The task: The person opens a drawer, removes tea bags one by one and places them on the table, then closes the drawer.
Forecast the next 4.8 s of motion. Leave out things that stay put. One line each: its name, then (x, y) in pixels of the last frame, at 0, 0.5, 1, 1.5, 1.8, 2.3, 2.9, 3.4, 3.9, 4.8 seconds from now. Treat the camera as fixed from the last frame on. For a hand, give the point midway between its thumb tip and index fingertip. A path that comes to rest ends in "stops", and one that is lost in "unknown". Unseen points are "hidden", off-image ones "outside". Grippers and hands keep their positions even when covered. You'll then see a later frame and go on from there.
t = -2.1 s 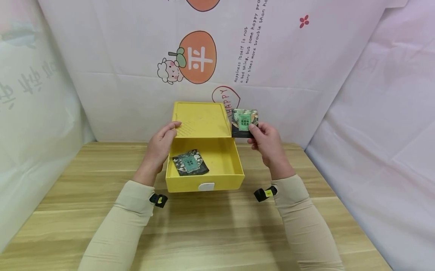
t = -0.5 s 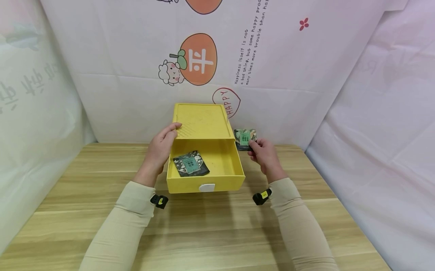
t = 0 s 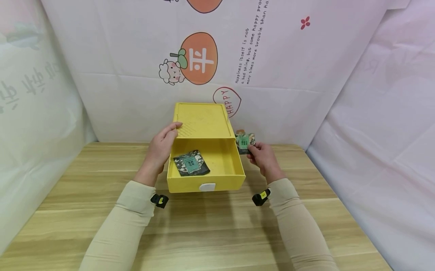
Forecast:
black tea bag with light green label: (245, 144) (243, 147) (243, 151) (243, 155) (244, 156) (245, 159) (244, 161) stops
right hand: (253, 148) (250, 153) (248, 156) (248, 160) (249, 163) (251, 167) (254, 169) stops

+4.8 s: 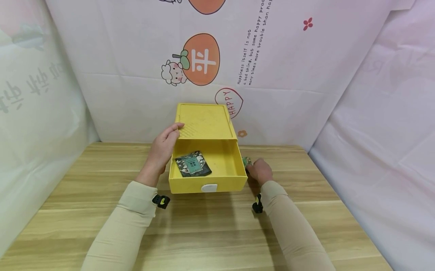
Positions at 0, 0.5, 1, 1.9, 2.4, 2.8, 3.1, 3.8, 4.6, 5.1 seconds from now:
right hand: (256, 169) (257, 159) (257, 149) (254, 130) (248, 125) (238, 128) (226, 137) (212, 154) (212, 169) (211, 167)

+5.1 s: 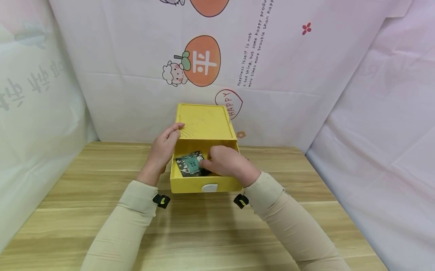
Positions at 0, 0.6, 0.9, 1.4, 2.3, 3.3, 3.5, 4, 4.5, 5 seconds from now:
black tea bag with teal label: (193, 164) (191, 165) (190, 165) (189, 166) (188, 165) (187, 166) (187, 166) (191, 162) (197, 156) (202, 147)
right hand: (211, 167) (206, 169) (205, 169) (204, 166) (202, 162) (199, 158) (199, 159) (203, 162) (211, 155) (217, 148)

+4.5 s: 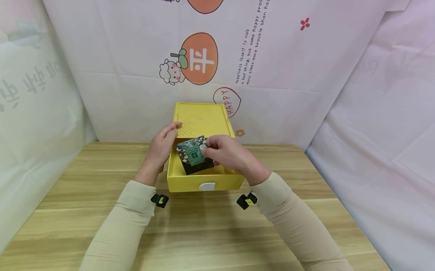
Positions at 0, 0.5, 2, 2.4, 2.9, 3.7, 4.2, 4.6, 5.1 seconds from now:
black tea bag with teal label: (194, 155) (199, 146) (226, 125) (232, 123) (240, 121) (252, 122) (256, 125) (256, 132) (259, 142)
right hand: (208, 154) (215, 147) (236, 123) (242, 121) (250, 122) (260, 125) (264, 130) (266, 135) (268, 144)

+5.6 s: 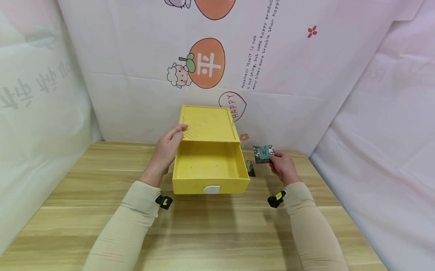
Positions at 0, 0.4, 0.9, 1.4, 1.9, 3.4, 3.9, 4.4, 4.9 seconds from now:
black tea bag with teal label: (264, 154) (264, 158) (265, 163) (265, 166) stops
right hand: (274, 155) (273, 160) (274, 165) (274, 168) (275, 170) (277, 174) (278, 173) (278, 172) (277, 168)

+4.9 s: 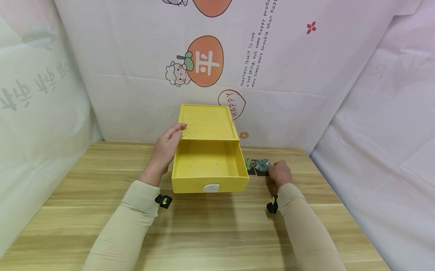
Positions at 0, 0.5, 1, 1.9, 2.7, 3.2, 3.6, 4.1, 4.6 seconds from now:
right hand: (277, 166) (275, 156) (269, 145) (259, 135) (245, 137) (235, 149) (225, 163) (216, 178) (213, 185)

